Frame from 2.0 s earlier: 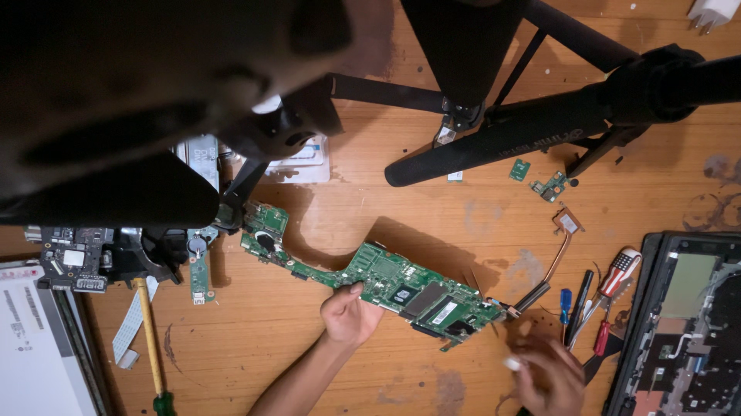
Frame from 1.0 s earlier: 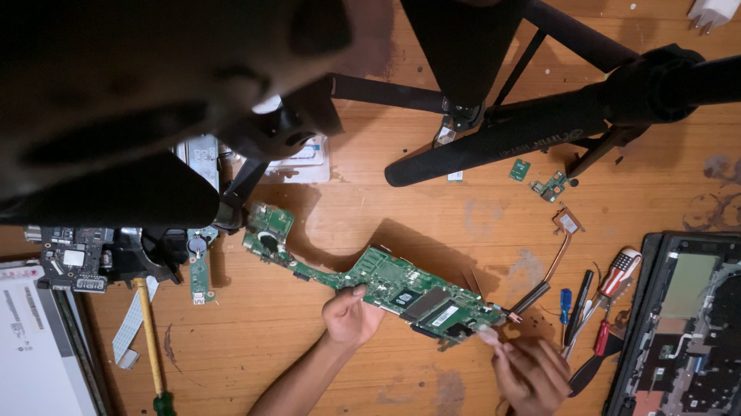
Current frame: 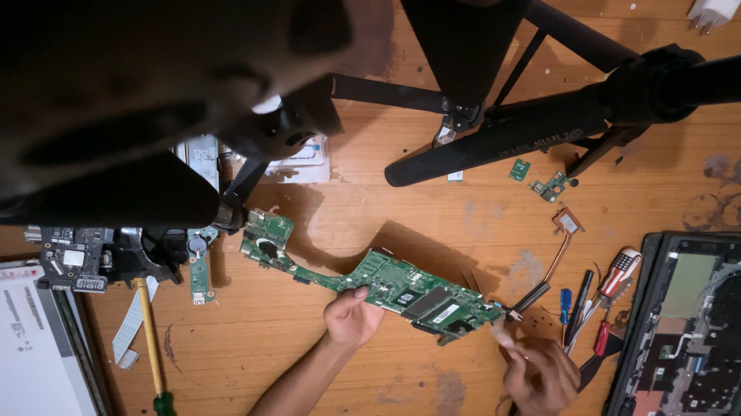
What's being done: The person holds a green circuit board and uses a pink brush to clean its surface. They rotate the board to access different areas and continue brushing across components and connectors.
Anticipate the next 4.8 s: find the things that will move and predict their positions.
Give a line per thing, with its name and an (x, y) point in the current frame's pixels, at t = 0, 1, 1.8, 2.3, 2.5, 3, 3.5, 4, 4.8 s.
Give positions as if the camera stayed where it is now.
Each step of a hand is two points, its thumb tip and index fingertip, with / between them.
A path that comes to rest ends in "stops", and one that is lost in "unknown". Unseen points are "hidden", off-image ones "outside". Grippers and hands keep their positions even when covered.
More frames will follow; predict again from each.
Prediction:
green circuit board: (390, 287) (389, 285) (397, 302) (395, 337) (390, 338) (380, 337) (375, 336) (384, 332) (440, 343)
pink toothbrush: (518, 356) (521, 357) (538, 402) hidden hidden hidden hidden hidden (592, 378)
left hand: (363, 289)/(384, 263) (360, 289)/(383, 260) (371, 311)/(399, 282) (381, 347)/(418, 321) (372, 351)/(397, 311) (363, 348)/(380, 306) (356, 348)/(378, 309) (371, 351)/(380, 317) (413, 367)/(425, 327)
right hand: (515, 344)/(518, 340) (519, 346)/(529, 342) (520, 388)/(537, 375) (528, 393)/(545, 383) (521, 392)/(536, 383) (515, 389)/(526, 381) (506, 371)/(512, 364) (506, 374)/(510, 370) (560, 368)/(558, 366)

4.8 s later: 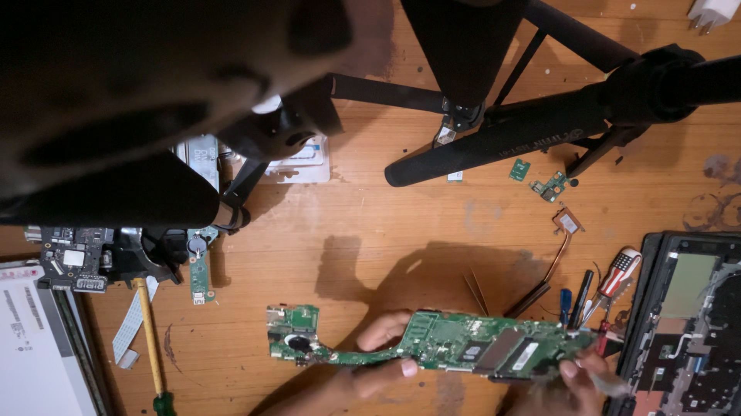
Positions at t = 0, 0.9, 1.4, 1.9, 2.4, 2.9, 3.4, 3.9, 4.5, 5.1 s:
green circuit board: (441, 343) (422, 290) (419, 285) (418, 284) (419, 285) stops
pink toothbrush: (593, 378) (550, 331) (482, 340) (481, 343) (479, 348) (442, 338) (444, 338) (443, 339) (442, 345) (455, 344)
left hand: (414, 367)/(426, 327) (400, 313)/(408, 259) (398, 309)/(403, 252) (397, 308)/(401, 252) (398, 309)/(401, 251) (399, 311)/(401, 259) stops
right hand: (561, 367)/(559, 366) (545, 326)/(552, 313) (470, 343)/(467, 330) (473, 343)/(470, 329) (476, 343)/(475, 330) (427, 322)/(435, 312) (430, 323)/(435, 310) (428, 318)/(435, 310) (428, 325)/(431, 309) (435, 327)/(439, 312)

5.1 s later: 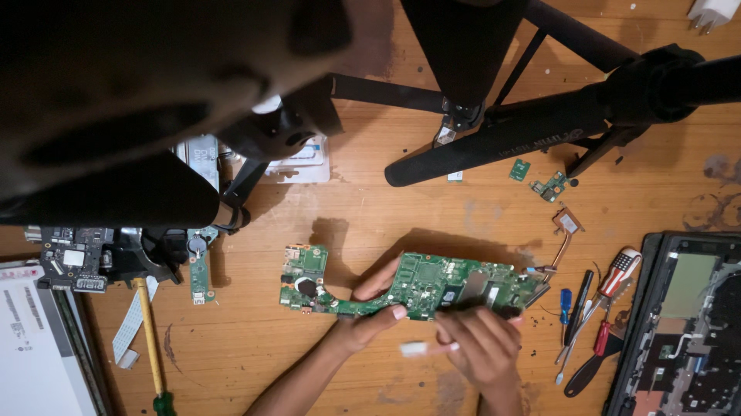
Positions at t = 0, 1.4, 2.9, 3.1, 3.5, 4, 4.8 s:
pink toothbrush: (456, 344) (446, 345) (440, 346) (441, 349) (464, 377) (533, 403) (469, 384)
left hand: (402, 312)/(407, 256) (400, 312)/(404, 255) (400, 308)/(405, 251) (399, 307)/(406, 252) (395, 318)/(409, 259) (380, 322)/(406, 260) (396, 315)/(407, 262)
right hand: (435, 327)/(440, 312) (439, 336)/(433, 314) (428, 323)/(428, 314) (427, 323)/(427, 317) (441, 358)/(452, 344) (510, 384)/(518, 374) (440, 365)/(450, 352)

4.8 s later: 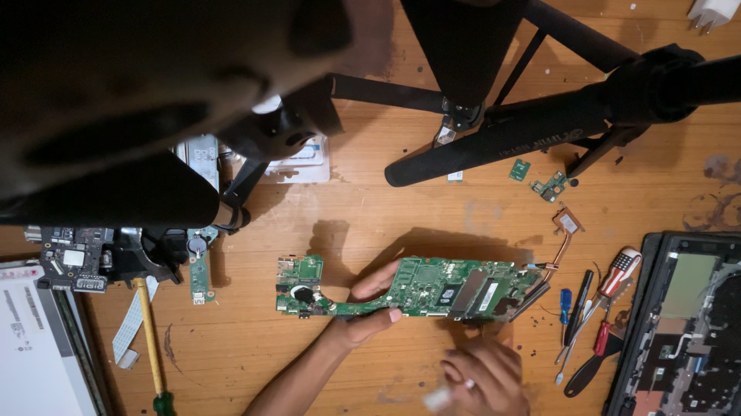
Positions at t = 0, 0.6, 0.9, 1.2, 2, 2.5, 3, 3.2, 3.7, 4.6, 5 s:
pink toothbrush: (469, 385) (434, 365) (434, 363) (405, 378) (355, 299) (357, 310) (361, 303) (359, 302) (358, 301) (352, 301) (364, 298)
right hand: (439, 366)/(450, 352) (434, 368)/(434, 353) (431, 367)/(431, 348) (399, 391)/(386, 366) (377, 326)/(370, 305) (391, 337)/(380, 310) (382, 319)/(378, 298) (380, 317)/(376, 295) (378, 318)/(371, 293) (373, 317)/(368, 294) (384, 310)/(378, 290)

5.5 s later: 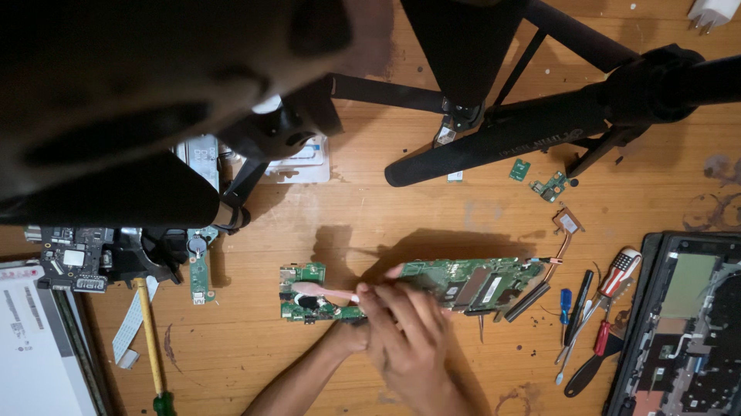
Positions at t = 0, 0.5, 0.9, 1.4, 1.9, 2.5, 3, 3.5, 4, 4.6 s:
green circuit board: (424, 282) (420, 284) (417, 279) (422, 290) (415, 298) (396, 301) (394, 290) (391, 285) (394, 289) (393, 300)
pink toothbrush: (352, 297) (479, 332) (542, 381) (533, 376) (528, 360) (523, 367) (528, 348) (526, 342) (530, 355) (519, 392)
left hand: (400, 319)/(408, 280) (383, 315)/(402, 255) (341, 305)/(391, 248) (350, 314)/(400, 276) (360, 314)/(388, 275) (384, 320)/(396, 281) (384, 305)/(393, 273) (383, 303)/(389, 269) (383, 304)/(392, 275) (381, 309)/(396, 281)
right hand: (374, 313)/(369, 291) (482, 338)/(488, 324) (523, 357)/(551, 354) (501, 381)/(528, 337) (526, 342)/(543, 325) (496, 336)/(517, 323) (520, 345)/(522, 332) (530, 346)/(529, 339) (534, 357)/(531, 348) (517, 386)/(516, 377)

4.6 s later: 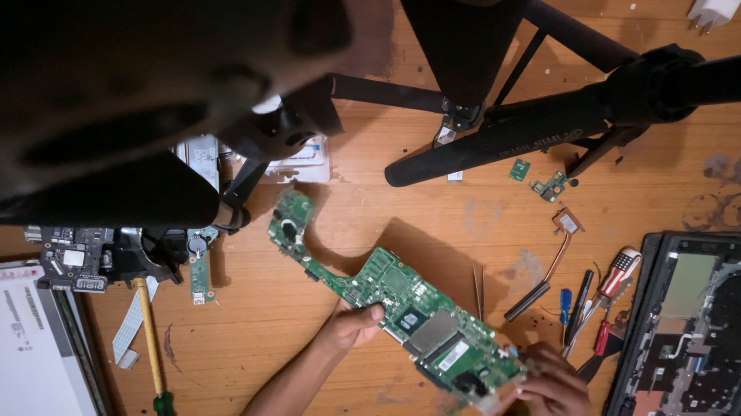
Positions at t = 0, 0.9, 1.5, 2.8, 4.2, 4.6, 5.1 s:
pink toothbrush: (518, 393) hidden hidden hidden (566, 374) (563, 368) (563, 363)
left hand: (380, 310)/(395, 282) (375, 315)/(397, 278) (374, 317)/(399, 278) (379, 324)/(405, 283) (395, 315)/(408, 286) (392, 314)/(405, 286) (388, 311)/(401, 279)
right hand: (516, 386)/(515, 378) (507, 398)/(502, 390) (493, 404)/(503, 392) (543, 403)/(540, 383) (576, 380)/(563, 355) (569, 366)/(551, 347) (574, 364)/(564, 350)

